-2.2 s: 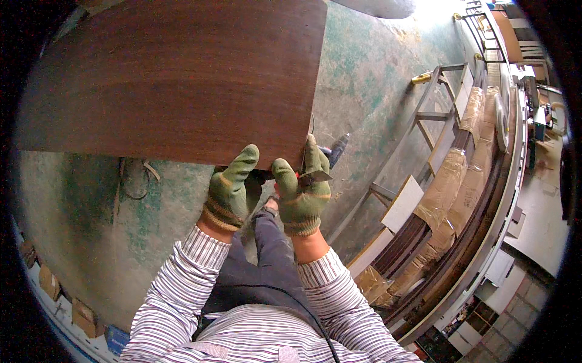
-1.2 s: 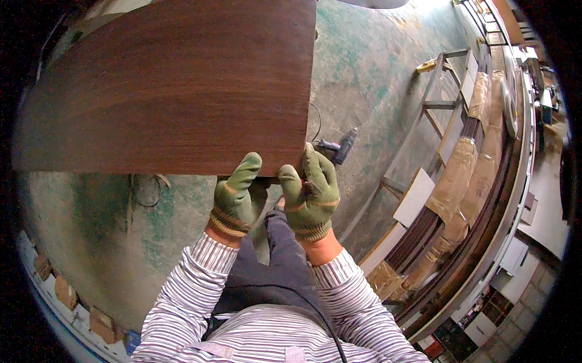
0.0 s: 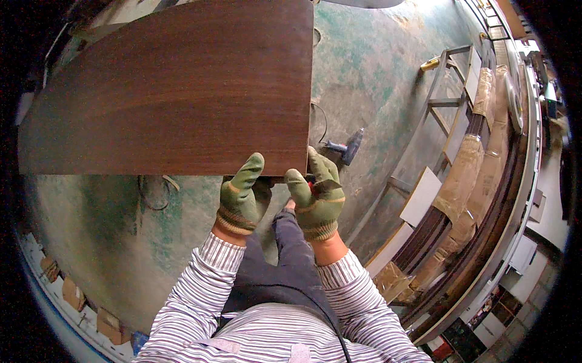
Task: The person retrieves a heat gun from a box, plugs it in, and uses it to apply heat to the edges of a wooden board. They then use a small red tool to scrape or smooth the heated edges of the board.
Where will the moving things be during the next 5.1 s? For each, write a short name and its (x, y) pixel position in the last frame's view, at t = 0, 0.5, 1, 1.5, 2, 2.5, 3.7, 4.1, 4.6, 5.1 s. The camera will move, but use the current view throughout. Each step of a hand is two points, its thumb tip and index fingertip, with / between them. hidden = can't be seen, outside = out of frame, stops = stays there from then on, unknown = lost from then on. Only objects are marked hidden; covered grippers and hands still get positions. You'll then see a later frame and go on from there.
red utility knife: (314, 186) (311, 181) (309, 177) (305, 171) (302, 172) (312, 198) (348, 184) (333, 160) (329, 163) (309, 273)
left hand: (252, 158)/(267, 151) (250, 155)/(265, 142) (253, 157)/(262, 140) (246, 158)/(258, 145) (251, 157)/(264, 143) (249, 154)/(261, 141) (249, 160)/(254, 143) (234, 158)/(250, 143) (220, 174)/(249, 152) (258, 153)/(286, 151)
right hand: (289, 172)/(311, 146) (285, 172)/(310, 142) (281, 173)/(303, 136) (279, 169)/(304, 127) (280, 170)/(302, 135) (293, 182)/(301, 159) (334, 184)/(333, 162) (328, 156)/(327, 140) (322, 185)/(313, 172) (296, 278)/(295, 256)

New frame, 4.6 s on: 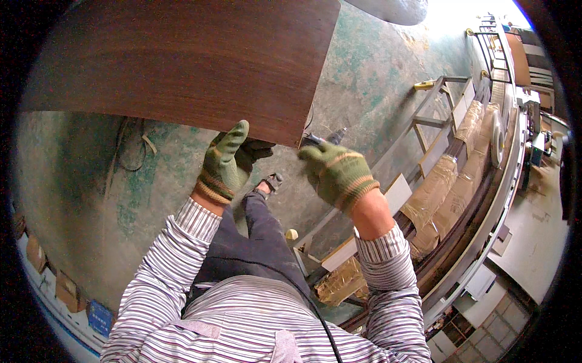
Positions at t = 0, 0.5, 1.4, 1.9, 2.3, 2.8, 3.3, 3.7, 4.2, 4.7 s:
red utility knife: (321, 150) (285, 250) (303, 180) (304, 178) (303, 177) (303, 173) (306, 167) (308, 161) (309, 158) (308, 154)
left hand: (223, 140)/(253, 125) (262, 127)/(285, 131) (257, 124)/(287, 131) (258, 129)/(285, 132) (255, 126)/(285, 133) (255, 128)/(287, 139) (259, 125)/(292, 139) (259, 124)/(291, 136) stops
right hand: (311, 168)/(305, 155) (273, 254)/(273, 233) (303, 191)/(309, 165) (304, 187)/(309, 162) (302, 186)/(308, 162) (303, 184)/(308, 158) (305, 177)/(312, 151) (304, 172)/(312, 147) (305, 169)/(314, 143) (307, 163)/(314, 140)

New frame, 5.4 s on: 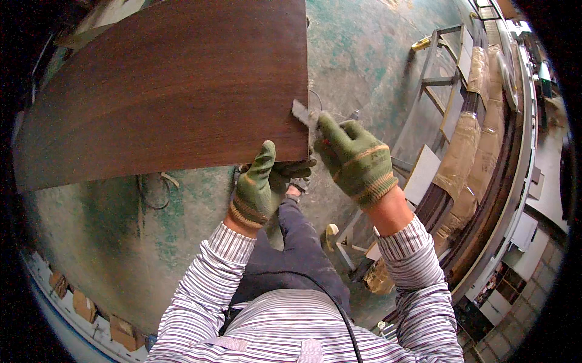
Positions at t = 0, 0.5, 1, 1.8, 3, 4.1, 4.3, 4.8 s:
red utility knife: (321, 133) (336, 180) (323, 179) (347, 153) (322, 210) (314, 165) (313, 164) (317, 171)
left hand: (266, 143)/(294, 140) (258, 143)/(290, 138) (255, 143)/(287, 136) (257, 150)/(286, 143) (272, 184)/(283, 170) (272, 160)/(272, 145) (272, 156)/(272, 146) (272, 148)/(286, 145)
right hand: (327, 146)/(326, 120) (338, 191)/(338, 163) (327, 189)/(324, 163) (338, 164)/(348, 143) (310, 199)/(309, 182) (296, 155)/(306, 142) stops

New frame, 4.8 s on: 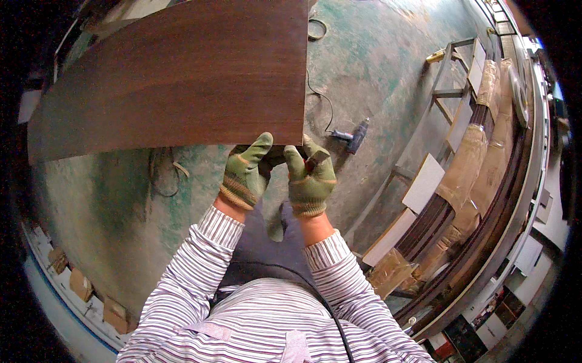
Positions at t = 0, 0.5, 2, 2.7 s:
red utility knife: (309, 164) (306, 164) (296, 199) (283, 209)
left hand: (266, 139)/(281, 137) (271, 147)/(276, 143) (289, 215)/(296, 192) (273, 230)/(278, 201)
right hand: (291, 150)/(303, 138) (293, 154)/(305, 139) (328, 179)/(319, 178) (320, 193)/(313, 188)

